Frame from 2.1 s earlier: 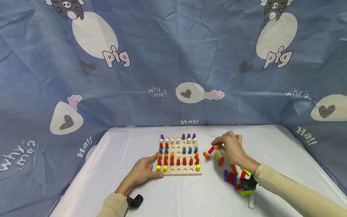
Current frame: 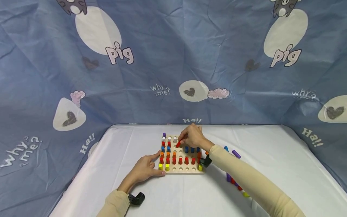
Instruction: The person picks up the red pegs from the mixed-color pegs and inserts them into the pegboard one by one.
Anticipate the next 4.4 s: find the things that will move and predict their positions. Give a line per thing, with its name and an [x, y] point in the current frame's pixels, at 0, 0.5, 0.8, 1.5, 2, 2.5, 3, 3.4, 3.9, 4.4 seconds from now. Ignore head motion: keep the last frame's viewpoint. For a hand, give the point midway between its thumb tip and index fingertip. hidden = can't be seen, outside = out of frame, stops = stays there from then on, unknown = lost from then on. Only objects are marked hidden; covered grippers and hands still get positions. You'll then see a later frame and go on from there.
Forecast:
red wooden peg: [233, 181] [233, 181] [233, 181] [233, 181] [233, 181] [233, 181] [233, 181] [234, 177] [236, 178] [230, 167]
right hand: [176, 142] [174, 143] [172, 143] [170, 144] [179, 140] [216, 156] [230, 178] [228, 179] [230, 179] [225, 164]

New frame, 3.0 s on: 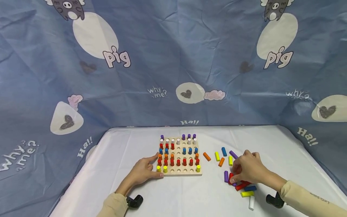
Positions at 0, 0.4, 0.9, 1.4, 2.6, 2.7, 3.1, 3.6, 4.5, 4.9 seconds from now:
red wooden peg: [231, 178] [231, 177] [233, 178] [227, 167] [195, 139] [193, 139] [188, 140] [182, 144] [179, 147] [179, 147]
right hand: [227, 178] [226, 179] [228, 180] [223, 164] [194, 137] [193, 136] [187, 138] [180, 142] [176, 145] [175, 146]

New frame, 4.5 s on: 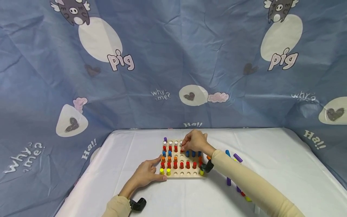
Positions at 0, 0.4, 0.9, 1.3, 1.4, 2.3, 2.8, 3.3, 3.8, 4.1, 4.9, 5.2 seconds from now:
red wooden peg: [248, 181] [248, 181] [248, 181] [248, 181] [248, 181] [248, 180] [249, 179] [249, 179] [243, 168] [233, 160] [214, 144] [206, 143]
right hand: [179, 147] [179, 148] [192, 149] [225, 163] [230, 166] [243, 180] [243, 180] [243, 180] [238, 164] [231, 157] [213, 141] [205, 139]

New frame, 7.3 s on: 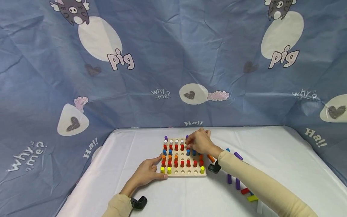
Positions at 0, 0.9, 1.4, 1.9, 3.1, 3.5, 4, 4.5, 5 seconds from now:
red wooden peg: [254, 183] [254, 183] [254, 183] [255, 183] [242, 172] [230, 161] [215, 148] [203, 143] [197, 147]
right hand: [183, 146] [199, 145] [231, 165] [249, 180] [238, 171] [227, 155] [212, 145] [200, 139] [194, 144]

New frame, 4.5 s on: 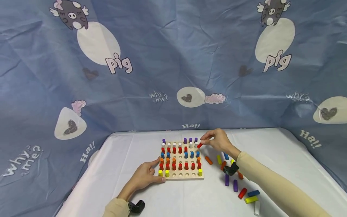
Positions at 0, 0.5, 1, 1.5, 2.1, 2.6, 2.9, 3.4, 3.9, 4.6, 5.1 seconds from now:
red wooden peg: [200, 145] [195, 149] [192, 150] stops
red wooden peg: [242, 193] [242, 193] [242, 193] [242, 193] [242, 193] [242, 193] [242, 193] [242, 193] [243, 191] [241, 187] [232, 169]
right hand: [198, 141] [192, 146] [188, 147] [187, 148] [185, 148] [206, 153] [230, 169] [239, 186] [239, 191] [239, 185] [229, 166]

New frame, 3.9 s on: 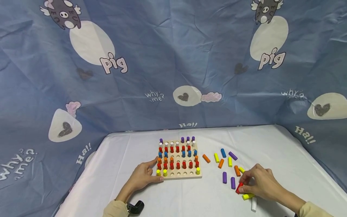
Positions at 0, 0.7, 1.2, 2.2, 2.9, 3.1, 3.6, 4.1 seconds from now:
red wooden peg: [240, 188] [238, 184] [229, 167] [199, 145] [194, 147] stops
right hand: [236, 188] [236, 182] [226, 164] [197, 141] [192, 143] [192, 144] [192, 145] [190, 148]

